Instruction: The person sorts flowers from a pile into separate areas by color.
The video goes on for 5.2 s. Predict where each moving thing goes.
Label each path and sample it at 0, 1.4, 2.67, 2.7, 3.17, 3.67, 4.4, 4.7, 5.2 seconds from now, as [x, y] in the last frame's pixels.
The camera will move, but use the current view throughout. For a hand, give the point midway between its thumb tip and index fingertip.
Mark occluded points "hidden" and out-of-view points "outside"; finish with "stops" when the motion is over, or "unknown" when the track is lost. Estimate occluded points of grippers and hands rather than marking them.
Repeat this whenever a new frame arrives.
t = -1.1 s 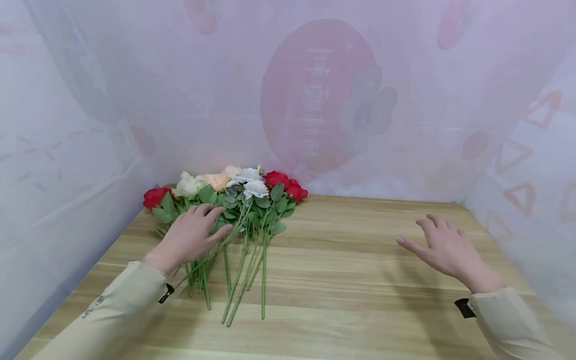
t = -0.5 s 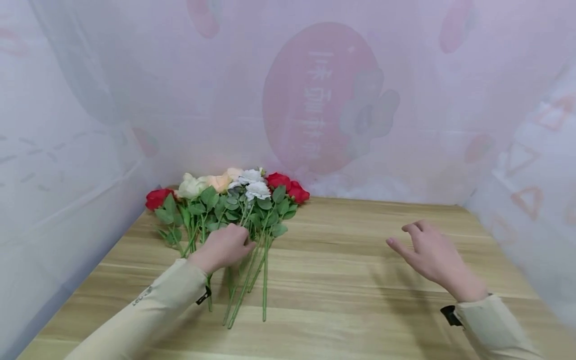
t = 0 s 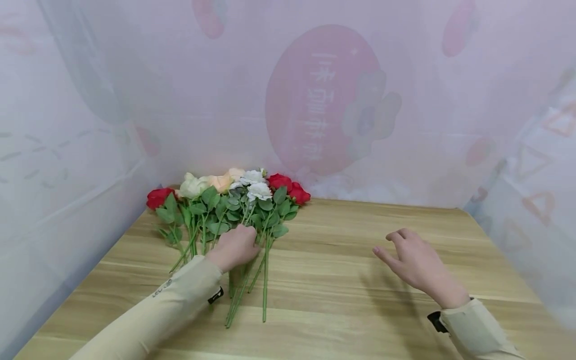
red rose: [268, 218] [276, 207] [320, 207] [321, 207] [372, 207] [442, 216] [488, 237] [488, 243] [481, 253]
left hand: [248, 247] [266, 244] [327, 248] [327, 248] [299, 244] [282, 239] [277, 240] [275, 244] [270, 246]
right hand: [373, 244] [359, 245] [325, 268] [326, 268] [381, 258] [459, 266] [508, 284] [503, 285] [492, 283]

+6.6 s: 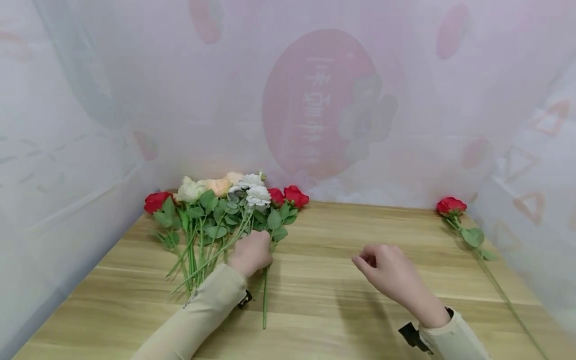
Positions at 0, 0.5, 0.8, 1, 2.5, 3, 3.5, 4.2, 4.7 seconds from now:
red rose: [272, 228] [273, 230] [275, 222] [280, 218] [320, 218] [324, 217] [325, 222] [439, 223] [481, 237]
left hand: [257, 256] [257, 251] [262, 246] [266, 241] [318, 247] [323, 250] [325, 251] [282, 246] [258, 260]
right hand: [345, 264] [346, 263] [347, 263] [345, 263] [317, 275] [316, 275] [323, 276] [439, 260] [496, 269]

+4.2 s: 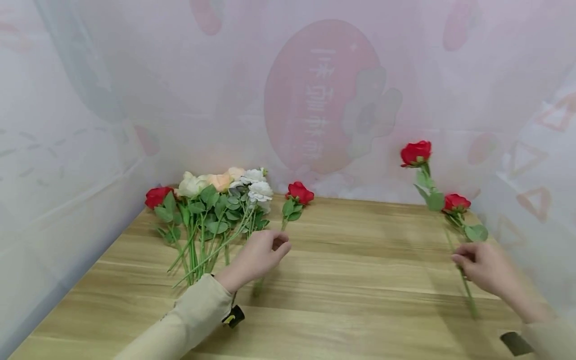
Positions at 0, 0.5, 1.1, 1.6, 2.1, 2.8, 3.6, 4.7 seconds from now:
red rose: [445, 220] [487, 235] [468, 247] [460, 248] [478, 252] stops
red rose: [284, 227] [284, 227] [284, 227] [284, 227] [284, 227] [285, 237] [306, 229] [336, 232]
left hand: [284, 243] [260, 256] [259, 262] [261, 261] [269, 250] [268, 251] [291, 253] [323, 261]
right hand: [443, 258] [500, 267] [487, 281] [481, 275] [440, 259] [400, 269] [378, 272] [340, 255]

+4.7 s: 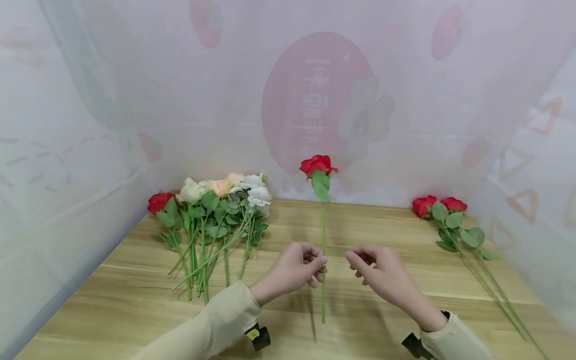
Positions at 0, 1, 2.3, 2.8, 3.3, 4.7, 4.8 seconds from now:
red rose: [324, 228] [337, 240] [370, 238] [432, 225] [470, 233] [459, 241] [459, 241]
left hand: [319, 262] [333, 277] [304, 273] [289, 270] [287, 271] [281, 266] [275, 259]
right hand: [336, 256] [325, 259] [363, 257] [424, 244] [469, 248] [454, 250] [441, 249]

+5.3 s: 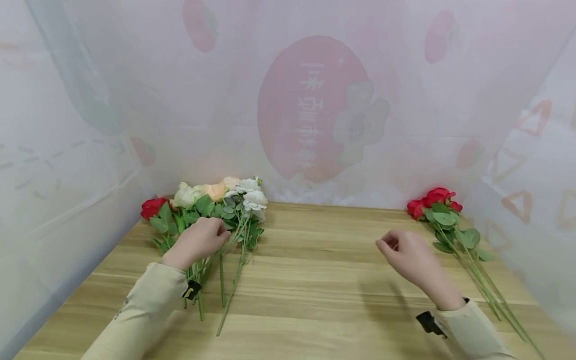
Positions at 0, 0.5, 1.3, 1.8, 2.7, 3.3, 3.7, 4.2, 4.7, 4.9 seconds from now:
white flower sprig: [236, 232] [236, 232] [235, 232] [241, 227] [260, 224] [265, 217] [281, 222] [288, 229] [292, 234] [293, 236]
left hand: [219, 238] [212, 245] [211, 250] [224, 250] [243, 244] [252, 237] [269, 246] [284, 260] [290, 264] [292, 267]
right hand: [369, 244] [353, 245] [353, 246] [351, 247] [348, 250] [344, 252] [330, 259] [297, 282] [283, 296] [283, 298]

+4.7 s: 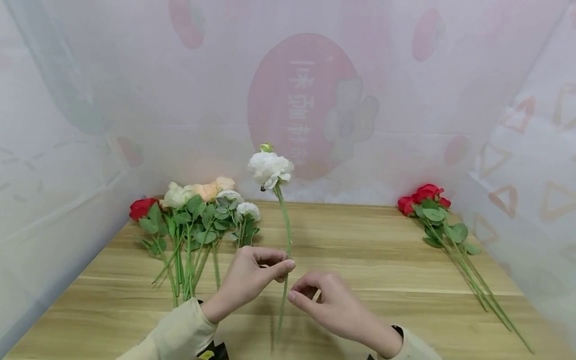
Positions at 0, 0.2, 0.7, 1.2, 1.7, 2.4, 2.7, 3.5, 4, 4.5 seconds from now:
white flower sprig: [289, 233] [289, 235] [296, 237] [349, 229] [405, 225] [407, 244] stops
white flower sprig with leaves: [243, 237] [243, 237] [243, 237] [243, 237] [243, 237] [243, 237] [243, 237] [232, 250] [232, 249] [251, 252]
left hand: [286, 264] [288, 266] [296, 268] [268, 265] [244, 260] [240, 261] [238, 259] [225, 265] [227, 266] [254, 267]
right hand: [280, 295] [280, 297] [290, 300] [341, 276] [395, 263] [416, 281] [420, 277] [366, 271] [335, 271] [331, 274]

